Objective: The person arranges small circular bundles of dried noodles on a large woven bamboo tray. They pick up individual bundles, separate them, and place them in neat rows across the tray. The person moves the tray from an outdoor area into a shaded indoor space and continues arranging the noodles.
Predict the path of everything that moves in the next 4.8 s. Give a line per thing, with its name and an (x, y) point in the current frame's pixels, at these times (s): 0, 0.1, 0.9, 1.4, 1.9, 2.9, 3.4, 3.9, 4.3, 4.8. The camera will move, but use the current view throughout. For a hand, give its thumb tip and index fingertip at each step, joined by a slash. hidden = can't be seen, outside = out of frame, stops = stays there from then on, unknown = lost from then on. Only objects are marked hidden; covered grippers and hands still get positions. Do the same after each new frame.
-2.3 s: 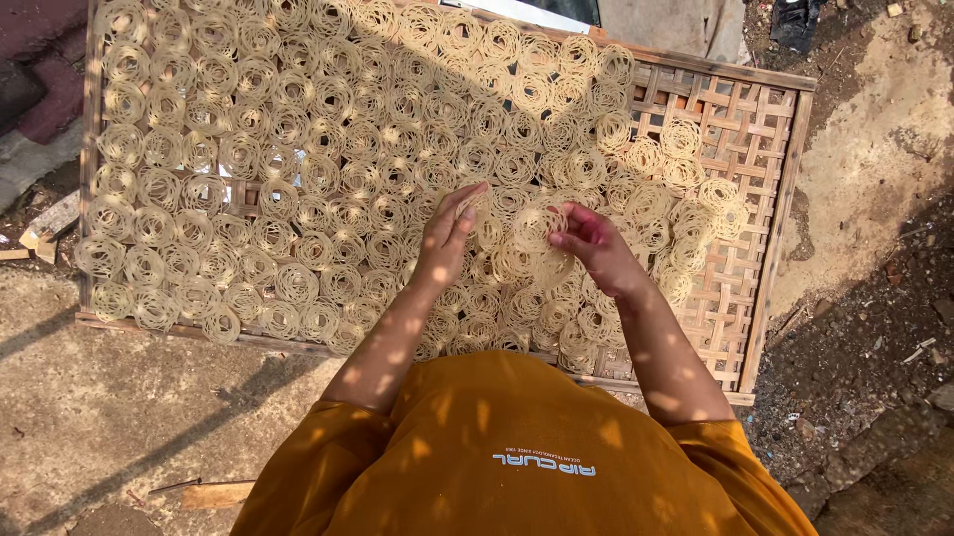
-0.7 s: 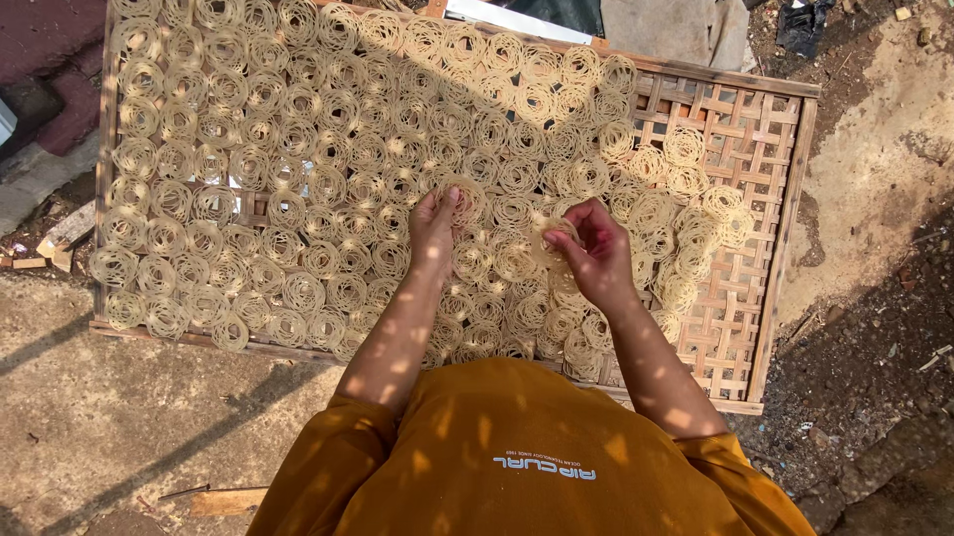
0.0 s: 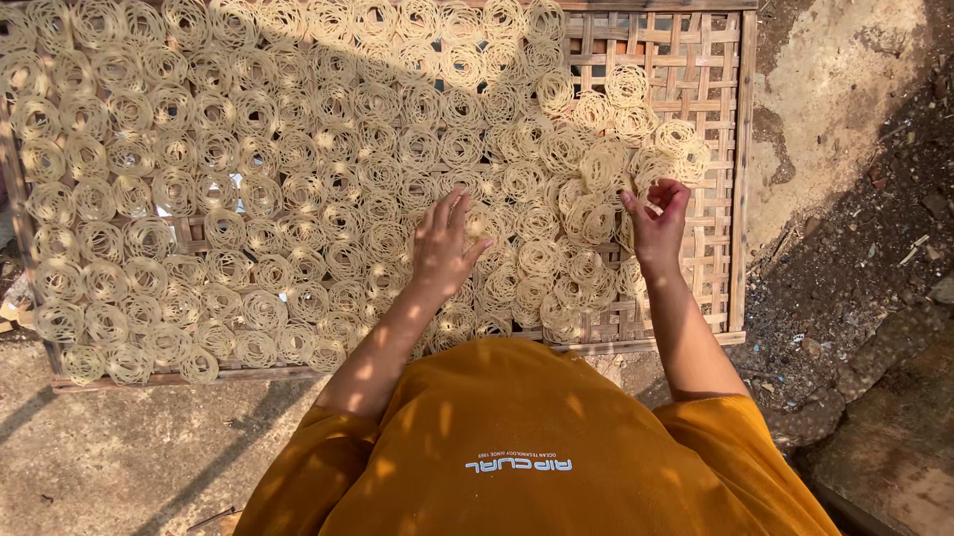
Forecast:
round dried noodle bundle: hidden hidden hidden hidden hidden (499, 4) (459, 7) (472, 15) (467, 91) (409, 183)
round dried noodle bundle: hidden hidden hidden hidden hidden (540, 4) outside (536, 22) (580, 28) (514, 197)
left hand: (495, 248)/(468, 189) (515, 287)/(508, 219) (505, 232)/(486, 198) (547, 295)/(546, 261) (546, 273)/(540, 264) (458, 101)/(443, 53) (463, 47)/outside (484, 52)/(479, 19) (495, 125)/(487, 104) (443, 195)/(407, 188)
right hand: (616, 194)/(653, 178) (575, 271)/(624, 227) (602, 229)/(616, 207) (560, 288)/(587, 267) (621, 212)/(629, 203) (521, 29)/outside (512, 9)/outside (510, 49)/(502, 34) (571, 26)/(547, 30) (543, 157)/(495, 181)

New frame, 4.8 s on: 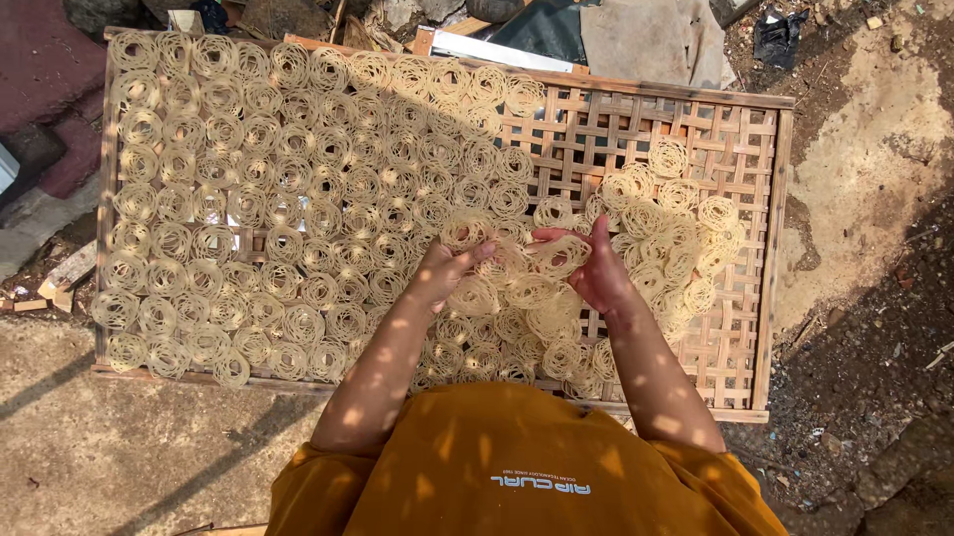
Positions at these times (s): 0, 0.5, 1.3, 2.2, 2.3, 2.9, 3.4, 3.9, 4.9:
round dried noodle bundle: (467, 231) (467, 242) (438, 220) hidden hidden hidden hidden hidden hidden
round dried noodle bundle: (560, 256) (560, 227) (585, 254) hidden hidden hidden hidden hidden hidden
round dried noodle bundle: hidden hidden hidden (540, 255) (547, 276) (672, 227) hidden hidden hidden
left hand: (497, 246)/(459, 235) (495, 251)/(459, 241) (459, 218)/(463, 239) (520, 223)/(520, 227) (476, 214)/(483, 218) (534, 276)/(525, 250) (515, 264)/(509, 212) (492, 269)/(484, 246) (545, 284)/(559, 243)
right hand: (593, 224)/(543, 238) (563, 252)/(566, 225) (586, 258)/(588, 258) (548, 266)/(549, 263) (560, 271)/(561, 278) (669, 223)/(668, 231) (532, 257)/(548, 212) (535, 260)/(536, 236) (589, 298)/(592, 294)

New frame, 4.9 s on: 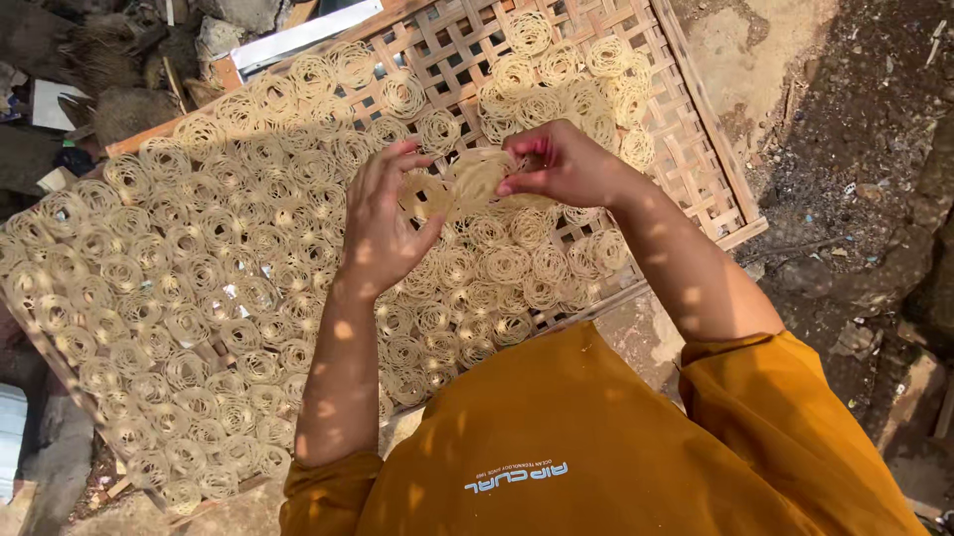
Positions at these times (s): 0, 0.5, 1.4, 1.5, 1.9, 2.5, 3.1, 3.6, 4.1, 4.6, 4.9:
large woven bamboo tray: (365, 235) (365, 235) (365, 235) (365, 235) (387, 217) (380, 251) (635, 263) (918, 373) outside outside outside
round dried noodle bundle: (423, 197) (453, 177) hidden hidden hidden hidden hidden hidden hidden hidden hidden
round dried noodle bundle: (480, 176) (518, 172) hidden hidden hidden hidden hidden hidden hidden hidden hidden
left hand: (442, 207)/(419, 159) (452, 175)/(447, 164) (501, 308)/(487, 292) (477, 308)/(453, 295) (338, 413)/(350, 392) (295, 464)/(293, 442) (455, 432)/(450, 391) (783, 411)/(769, 372) outside outside outside
right hand: (496, 194)/(499, 188) (501, 180)/(497, 163) (521, 269)/(501, 269) (521, 230)/(500, 225) (702, 115)/(709, 120) (779, 220)/(781, 221) outside outside outside outside outside

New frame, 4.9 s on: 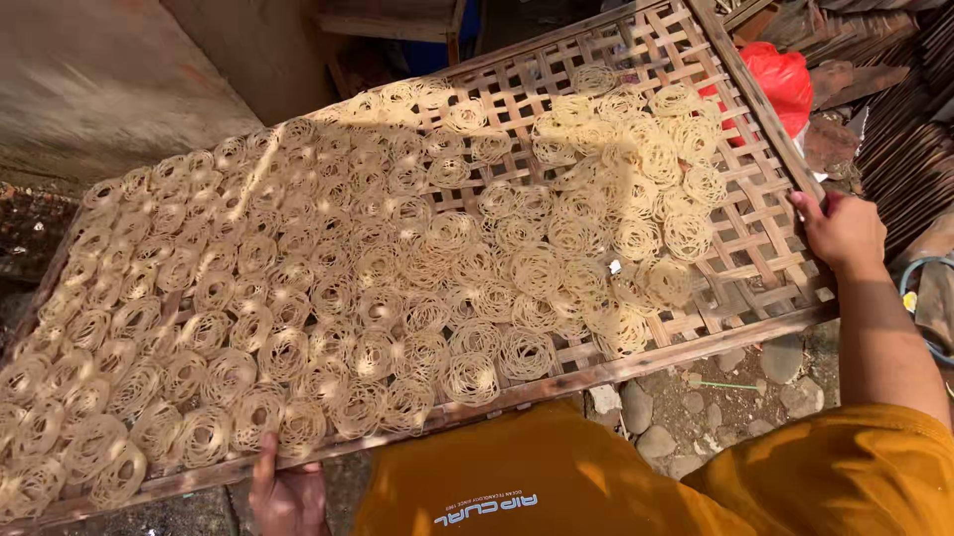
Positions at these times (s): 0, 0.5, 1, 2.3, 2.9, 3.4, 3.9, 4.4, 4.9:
large woven bamboo tray: (395, 268) (341, 214) (316, 171) (345, 56) (392, 5) outside stops
left hand: (265, 436)/(277, 429) (266, 367)/(272, 356) (337, 218)/(340, 214) (398, 62)/(392, 68) outside/(459, 28) outside outside outside outside
right hand: (793, 192)/(822, 215) (739, 70)/(766, 85) outside outside outside outside outside outside outside

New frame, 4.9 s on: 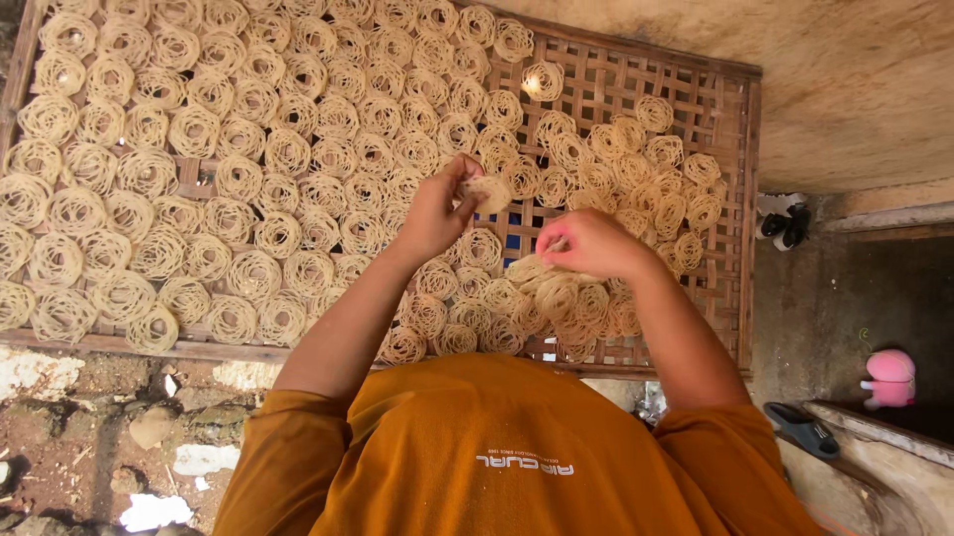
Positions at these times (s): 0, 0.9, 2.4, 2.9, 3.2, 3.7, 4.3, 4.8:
round dried noodle bundle: (486, 194) (548, 227) (492, 230) (485, 233) (485, 233) (485, 233) hidden hidden
round dried noodle bundle: (534, 270) (608, 202) hidden hidden hidden hidden hidden hidden
round dried noodle bundle: hidden hidden (610, 300) (590, 269) (661, 252) hidden hidden hidden
round dried noodle bundle: hidden hidden (576, 319) (538, 289) (509, 312) (506, 313) hidden hidden
left hand: (486, 202)/(486, 182) (562, 250)/(553, 208) (486, 265)/(484, 204) (550, 289)/(556, 280) (519, 312)/(528, 303) (485, 345)/(496, 288) (498, 311)/(496, 273) (504, 269)/(502, 266)
right hand: (549, 262)/(545, 258) (619, 177)/(627, 184) (614, 298)/(613, 293) (592, 262)/(603, 254) (665, 241)/(683, 237) (534, 339)/(534, 312) (530, 335)/(542, 314) (550, 308)/(551, 300)

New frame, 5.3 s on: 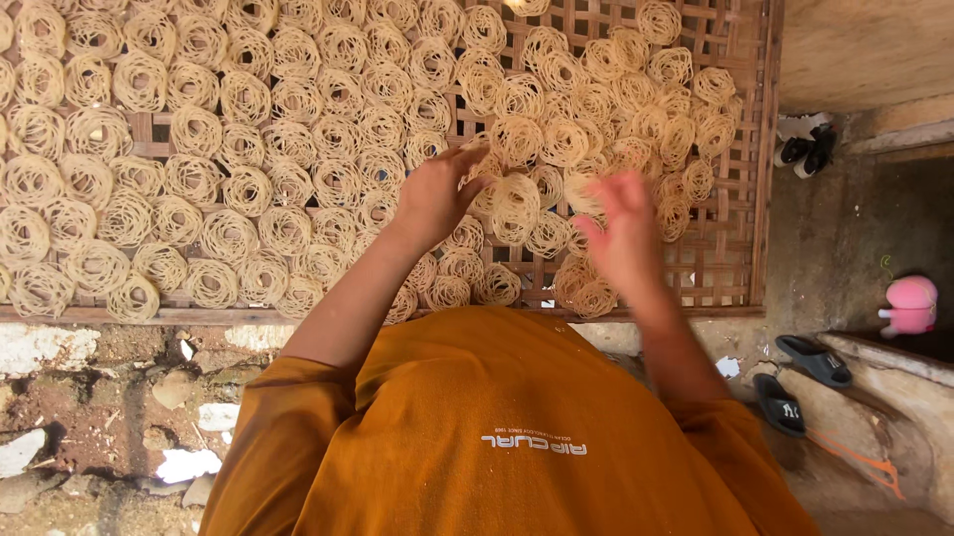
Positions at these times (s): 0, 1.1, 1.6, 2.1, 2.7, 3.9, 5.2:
round dried noodle bundle: hidden (439, 207) (449, 200) (470, 206) hidden hidden hidden
round dried noodle bundle: hidden (478, 242) (478, 230) (511, 239) (539, 263) hidden hidden
round dried noodle bundle: hidden hidden hidden hidden hidden (552, 92) (553, 129)
left hand: (483, 183)/(483, 160) (434, 201)/(442, 184) (442, 194)/(449, 186) (478, 199)/(482, 192) (460, 307)/(482, 265) (517, 158)/(526, 110) (508, 117)/(506, 111)
right hand: (573, 225)/(585, 191) (509, 275)/(510, 268) (505, 283)/(509, 275) (505, 236)/(509, 213) (540, 273)/(534, 219) (571, 133)/(578, 114) (581, 142)/(590, 120)

